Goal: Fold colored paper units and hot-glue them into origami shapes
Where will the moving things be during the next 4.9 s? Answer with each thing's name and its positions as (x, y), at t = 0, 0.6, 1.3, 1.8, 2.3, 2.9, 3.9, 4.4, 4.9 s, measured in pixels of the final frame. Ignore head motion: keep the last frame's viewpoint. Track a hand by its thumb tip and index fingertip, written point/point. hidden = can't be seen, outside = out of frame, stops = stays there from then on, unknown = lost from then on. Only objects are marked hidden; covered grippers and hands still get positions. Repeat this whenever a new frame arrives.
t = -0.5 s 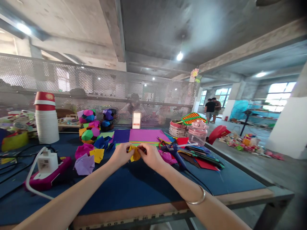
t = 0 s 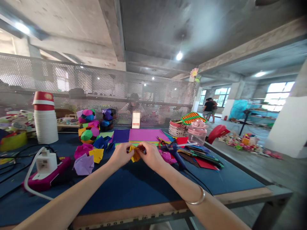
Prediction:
yellow folded paper unit: (135, 153) (135, 155) (135, 158) (134, 159) (134, 150) (98, 137) (102, 148) stops
dark blue folded paper unit: (105, 143) (105, 143) (105, 143) (105, 143) (105, 143) (105, 143) (105, 143) (113, 137) (112, 146)
left hand: (133, 151)/(135, 152) (134, 150)/(136, 151) (133, 153)/(134, 154) (133, 153)/(134, 155) (130, 146)/(132, 146) (94, 133)/(93, 134) (103, 137)/(98, 143) (107, 133)/(108, 133) (107, 146)/(111, 141)
right hand: (138, 150)/(138, 148) (139, 150)/(137, 150) (139, 153)/(139, 154) (140, 155)/(137, 155) (142, 147)/(137, 147) (142, 148)/(138, 148) (140, 151)/(137, 150) (142, 152)/(137, 151) (142, 153)/(136, 153)

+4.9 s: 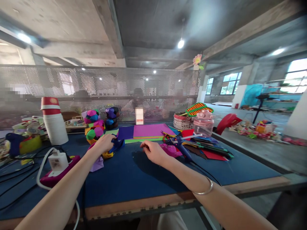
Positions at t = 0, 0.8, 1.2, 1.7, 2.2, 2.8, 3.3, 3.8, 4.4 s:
dark blue folded paper unit: (117, 143) (137, 150) (138, 154) (138, 156) stops
left hand: (112, 144)/(117, 139) (138, 148)/(139, 145) (141, 143)/(143, 142) (141, 145)/(139, 145) (140, 146)/(138, 146) (142, 145)/(140, 144) (142, 146)/(139, 145) (142, 145)/(143, 145) (140, 145)/(140, 149)
right hand: (146, 148)/(141, 148) (148, 138)/(147, 135) (142, 141)/(144, 135) (140, 144)/(141, 138) (142, 141)/(143, 138) (141, 143)/(142, 138) (141, 143)/(143, 139) (141, 142)/(142, 140) (141, 142)/(140, 143)

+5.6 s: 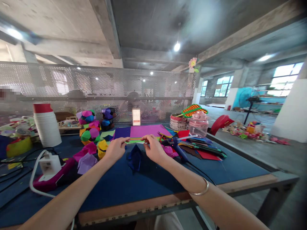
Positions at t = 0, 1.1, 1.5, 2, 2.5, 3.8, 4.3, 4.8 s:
dark blue folded paper unit: (135, 158) (138, 145) (138, 147) (137, 146) (136, 146) (134, 146) (135, 148) (135, 150)
left hand: (127, 143)/(131, 139) (134, 147)/(134, 144) (136, 141)/(138, 143) (139, 150)/(141, 141) (136, 145)/(138, 142) (133, 145)/(135, 143) (134, 149)/(136, 148) (137, 145)/(137, 144)
right hand: (143, 143)/(141, 141) (141, 141)/(144, 144) (142, 145)/(144, 145) (142, 143)/(146, 146) (140, 145)/(144, 150) (138, 146)/(138, 143) (138, 147)/(140, 148) (139, 148)/(142, 150)

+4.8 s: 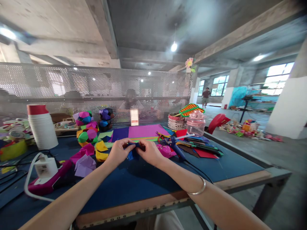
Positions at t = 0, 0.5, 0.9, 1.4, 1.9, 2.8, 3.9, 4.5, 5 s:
right hand: (137, 148)/(140, 150) (138, 145)/(137, 144) (139, 145)/(137, 147) (140, 148)/(136, 151) (136, 145)/(139, 150) (138, 149)/(138, 151) (139, 144)/(140, 142) (137, 148)/(137, 146) (139, 147)/(138, 147)

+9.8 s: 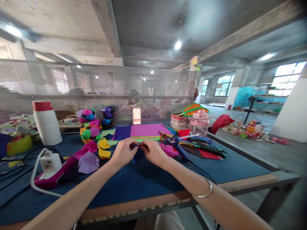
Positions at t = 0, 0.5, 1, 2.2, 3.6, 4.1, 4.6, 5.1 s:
dark blue folded paper unit: (138, 153) (140, 151) (135, 144) (137, 147) (134, 148) stops
dark blue hot glue gun: (175, 142) (175, 142) (175, 142) (175, 142) (159, 130) (154, 146) stops
left hand: (136, 147)/(138, 147) (136, 148)/(138, 150) (131, 140)/(131, 141) (137, 146)/(138, 148) (135, 148)/(136, 147) (132, 148)/(135, 148) (133, 150)/(135, 151) (133, 150)/(134, 152)
right hand: (141, 147)/(139, 148) (142, 148)/(141, 150) (137, 146)/(139, 148) (143, 142)/(142, 144) (156, 136)/(157, 138) (152, 150)/(154, 148) (151, 151)/(154, 151) (151, 151)/(154, 152)

